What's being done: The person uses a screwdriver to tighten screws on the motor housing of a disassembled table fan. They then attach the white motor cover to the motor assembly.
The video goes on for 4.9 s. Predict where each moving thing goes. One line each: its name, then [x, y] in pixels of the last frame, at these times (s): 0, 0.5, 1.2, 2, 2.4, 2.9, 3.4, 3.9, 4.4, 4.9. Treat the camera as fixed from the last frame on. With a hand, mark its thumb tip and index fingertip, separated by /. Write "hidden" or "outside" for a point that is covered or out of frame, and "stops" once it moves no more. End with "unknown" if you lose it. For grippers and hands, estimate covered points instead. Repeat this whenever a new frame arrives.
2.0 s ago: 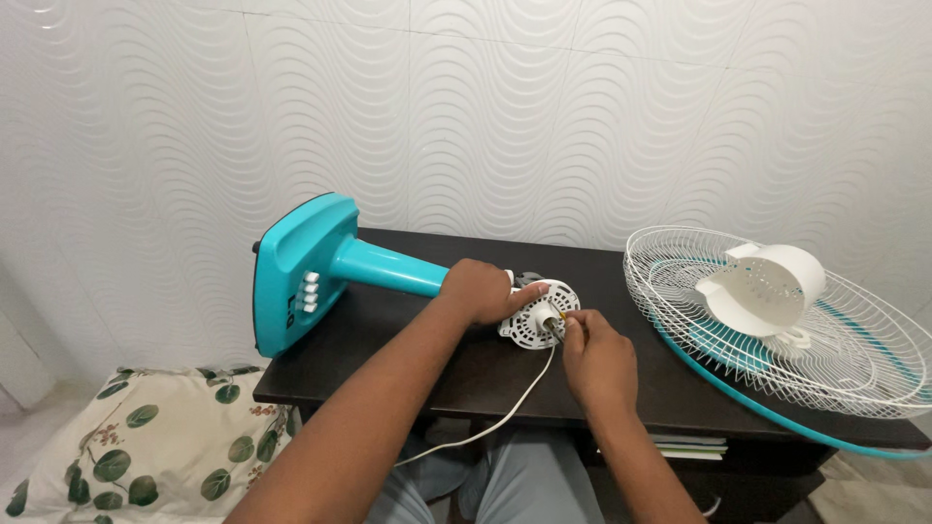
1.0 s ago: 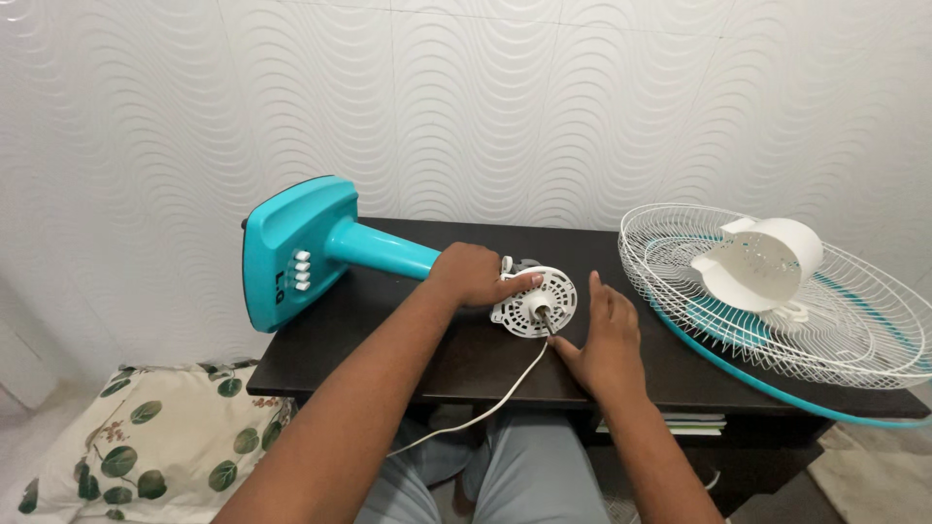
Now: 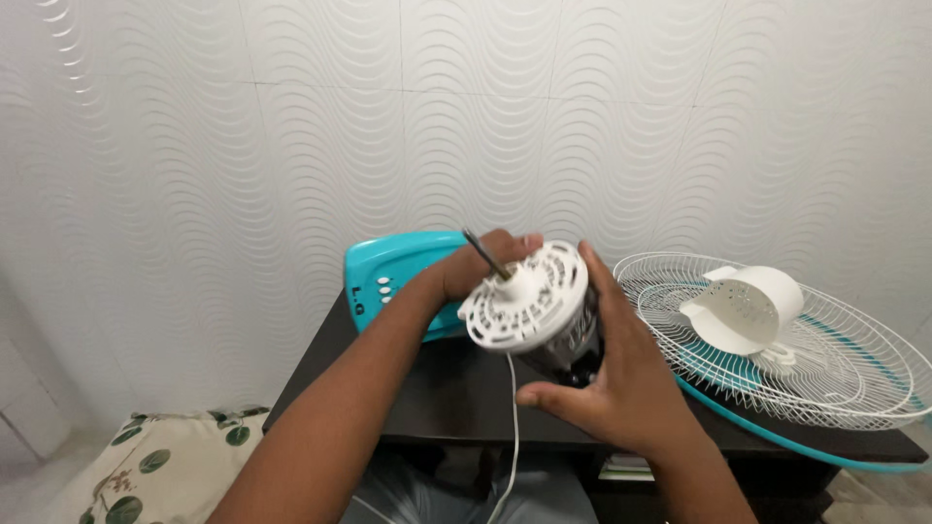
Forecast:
turquoise table fan body with motor: [473, 291] [531, 351] [516, 350] [492, 354] [491, 348] [488, 341] [496, 335] [493, 326] [493, 326] [494, 350]
white plastic motor cover: [746, 309] [746, 309] [746, 309] [717, 332] [702, 283] [658, 235] [648, 216] [689, 306] [650, 252] [689, 240]
left hand: [540, 238]/[528, 280] [516, 181]/[561, 207] [516, 208]/[524, 222] [479, 209]/[505, 243] [475, 208]/[502, 239] [470, 206]/[501, 230] [489, 227]/[466, 256] [672, 362]/[641, 267] [617, 322]/[611, 314] [520, 199]/[482, 185]
right hand: [516, 395]/[586, 250] [541, 211]/[572, 141] [536, 221]/[580, 138] [732, 337]/[750, 286] [783, 267]/[787, 256] [709, 150]/[692, 143] [691, 104]/[688, 100] [694, 201]/[693, 196] [793, 272]/[747, 178] [741, 297]/[821, 229]

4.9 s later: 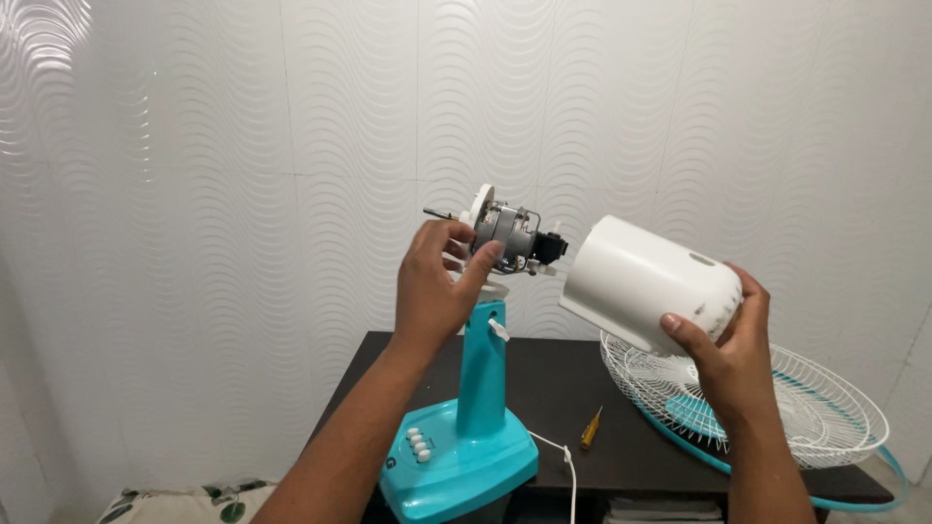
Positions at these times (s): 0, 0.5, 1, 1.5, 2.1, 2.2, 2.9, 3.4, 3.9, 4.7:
turquoise table fan body with motor: [482, 361] [481, 369] [482, 371] [478, 367] [477, 366] [477, 367] [477, 369] [479, 367] [479, 363] [443, 344]
white plastic motor cover: [648, 287] [592, 262] [570, 256] [522, 244] [520, 247] [521, 246] [520, 249] [519, 247] [521, 243] [537, 248]
left hand: [500, 247]/[474, 238] [473, 209]/[473, 214] [466, 214]/[472, 235] [461, 211]/[467, 233] [482, 229]/[472, 213] [486, 233]/[473, 216] [494, 236]/[473, 225] [494, 236]/[476, 211] [476, 218]/[443, 186] [518, 259]/[497, 229]
right hand: [666, 321]/[730, 274] [625, 279]/[652, 255] [604, 262]/[634, 239] [548, 256]/[586, 225] [540, 275]/[581, 224] [541, 278]/[580, 222] [540, 288]/[564, 218] [536, 282]/[550, 217] [538, 275]/[570, 214] [535, 307]/[572, 221]

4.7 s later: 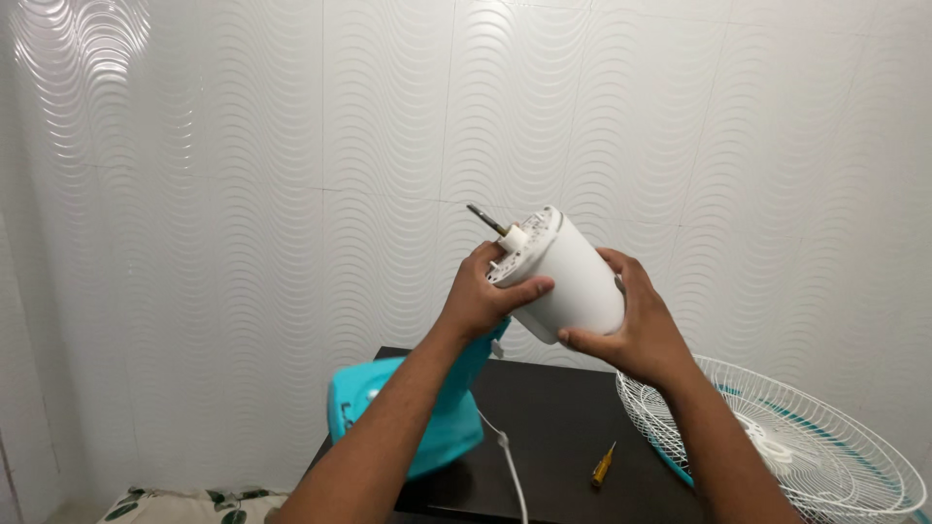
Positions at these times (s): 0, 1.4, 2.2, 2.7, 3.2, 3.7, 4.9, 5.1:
turquoise table fan body with motor: [463, 371] [445, 361] [436, 381] [429, 376] [408, 378] [375, 407] [360, 399] [356, 376]
white plastic motor cover: [568, 282] [558, 416] [550, 439] [530, 394] [519, 395] [505, 396] [499, 396] [490, 395]
left hand: [546, 290]/[524, 256] [537, 450]/[548, 347] [523, 465]/[549, 377] [519, 461]/[540, 394] [481, 462]/[502, 377] [475, 468]/[462, 419] [448, 453]/[450, 414] [434, 431]/[440, 403]
right hand: [559, 340]/[602, 253] [528, 438]/[578, 388] [525, 461]/[572, 405] [541, 442]/[557, 407] [535, 442]/[550, 405] [541, 446]/[545, 407] [502, 412]/[537, 395] [497, 413]/[528, 397]

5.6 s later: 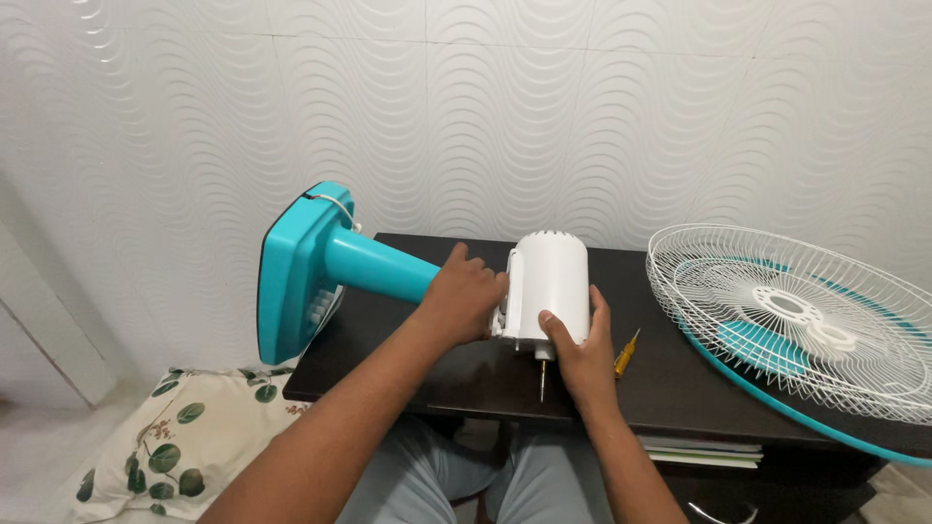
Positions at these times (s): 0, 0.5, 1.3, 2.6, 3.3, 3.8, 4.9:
turquoise table fan body with motor: [393, 271] [394, 268] [433, 248] [460, 240] [450, 236] [441, 226] [432, 231]
white plastic motor cover: [549, 285] [548, 282] [586, 280] [579, 283] [561, 297] [550, 295] [540, 297]
left hand: [486, 324]/[487, 296] [483, 337]/[489, 292] [509, 324]/[545, 243] [525, 270]/[523, 274] [485, 256]/[500, 269] [479, 250]/[493, 257] [464, 247]/[481, 254]
right hand: [544, 311]/[590, 282] [546, 311]/[587, 287] [574, 306]/[627, 285] [566, 304]/[625, 291] [571, 312]/[617, 302] [570, 299]/[604, 302] [542, 299]/[588, 283]

